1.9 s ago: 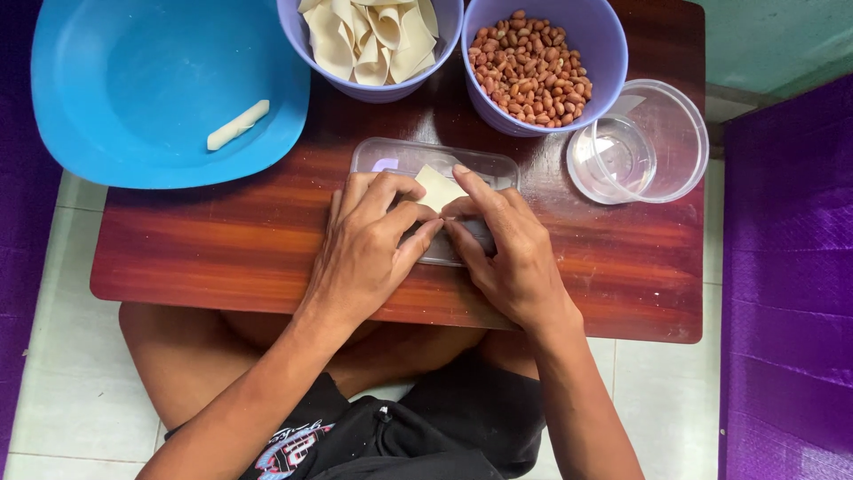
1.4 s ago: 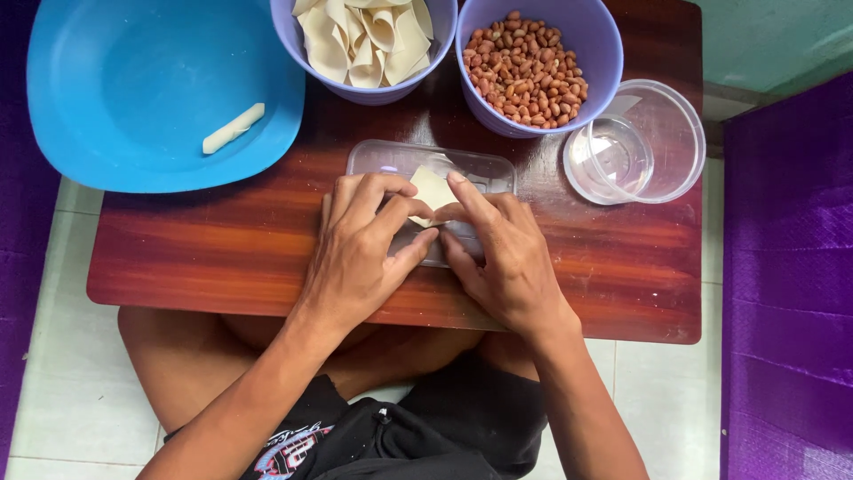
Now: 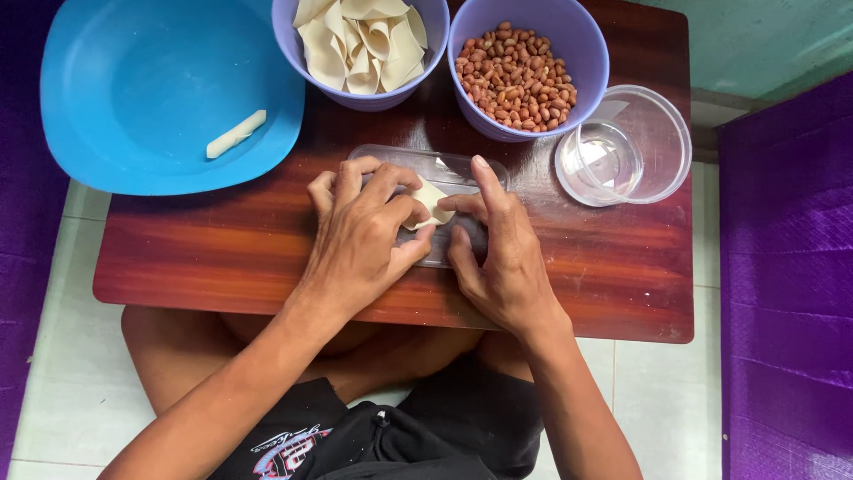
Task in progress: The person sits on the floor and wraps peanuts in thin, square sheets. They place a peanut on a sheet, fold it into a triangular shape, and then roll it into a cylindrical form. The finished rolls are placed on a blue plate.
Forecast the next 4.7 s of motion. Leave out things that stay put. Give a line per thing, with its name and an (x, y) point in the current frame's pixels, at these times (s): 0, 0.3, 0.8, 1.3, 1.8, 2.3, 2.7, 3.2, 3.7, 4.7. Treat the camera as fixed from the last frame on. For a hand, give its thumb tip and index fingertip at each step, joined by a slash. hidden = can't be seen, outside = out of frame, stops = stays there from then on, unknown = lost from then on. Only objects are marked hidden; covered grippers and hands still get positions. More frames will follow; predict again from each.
left hand: (429, 230)/(415, 227) (423, 225)/(414, 227) (423, 219)/(415, 215) (419, 222)/(414, 215) (421, 210)/(415, 206) (419, 208)/(415, 205) (421, 204)/(413, 200) (422, 210)/(417, 202) (426, 210)/(413, 207) (424, 215)/(420, 210)
right hand: (460, 229)/(479, 159) (458, 229)/(474, 161) (455, 231)/(466, 166) (452, 232)/(458, 166) (452, 231)/(453, 168) (454, 234)/(449, 168) (454, 232)/(448, 167) (459, 227)/(463, 159) (461, 226)/(469, 163) (460, 229)/(465, 166)

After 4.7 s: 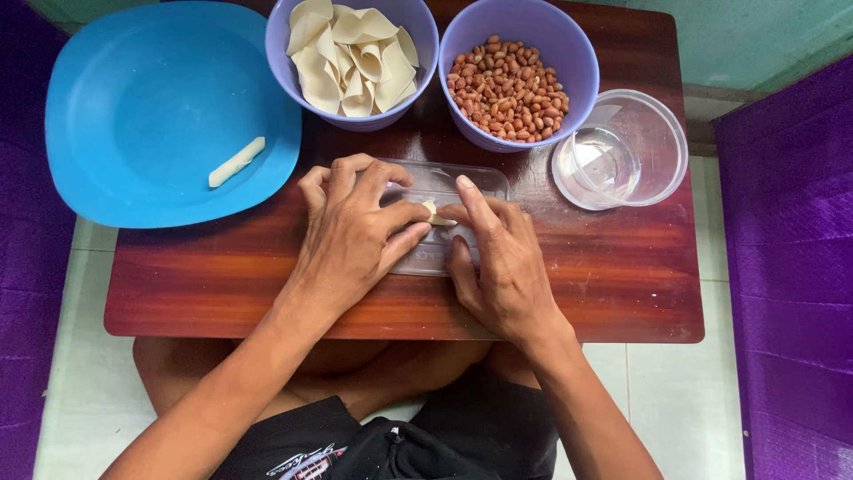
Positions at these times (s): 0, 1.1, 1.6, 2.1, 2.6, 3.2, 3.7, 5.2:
pale dough wrapper sheet: (432, 216) (454, 239) (453, 267) (465, 249) (514, 227) (595, 167) (584, 166) (518, 234)
left hand: (425, 226)/(421, 221) (439, 241)/(438, 233) (440, 270)/(450, 227) (464, 254)/(469, 261) (521, 230)/(516, 244) (600, 169)/(581, 189) (590, 166)/(576, 188) (518, 235)/(516, 260)
right hand: (462, 237)/(462, 176) (505, 222)/(527, 166) (462, 277)/(504, 198) (482, 256)/(540, 194) (565, 232)/(623, 186) (578, 207)/(609, 179) (579, 212)/(627, 163) (590, 282)/(563, 257)

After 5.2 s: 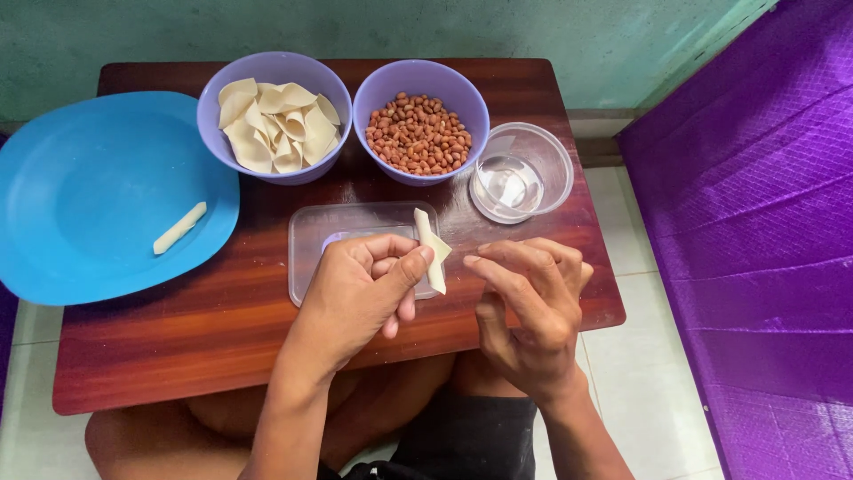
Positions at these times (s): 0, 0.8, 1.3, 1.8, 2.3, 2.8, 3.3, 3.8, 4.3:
pale dough wrapper sheet: (432, 251) (419, 277) (415, 274) (415, 278) (413, 277) (410, 282) (324, 282) (129, 201) (179, 210)
left hand: (430, 251)/(436, 273) (425, 279)/(425, 287) (419, 277)/(420, 287) (417, 279)/(420, 291) (418, 281)/(419, 288) (419, 288)/(416, 292) (335, 287)/(332, 300) (131, 217)/(136, 216) (176, 210)/(180, 218)
right hand: (494, 279)/(467, 263) (433, 269)/(453, 226) (436, 274)/(456, 232) (453, 261)/(464, 230) (455, 278)/(472, 237) (450, 284)/(468, 245) (367, 276)/(374, 231) (171, 201)/(139, 153) (170, 202)/(149, 162)

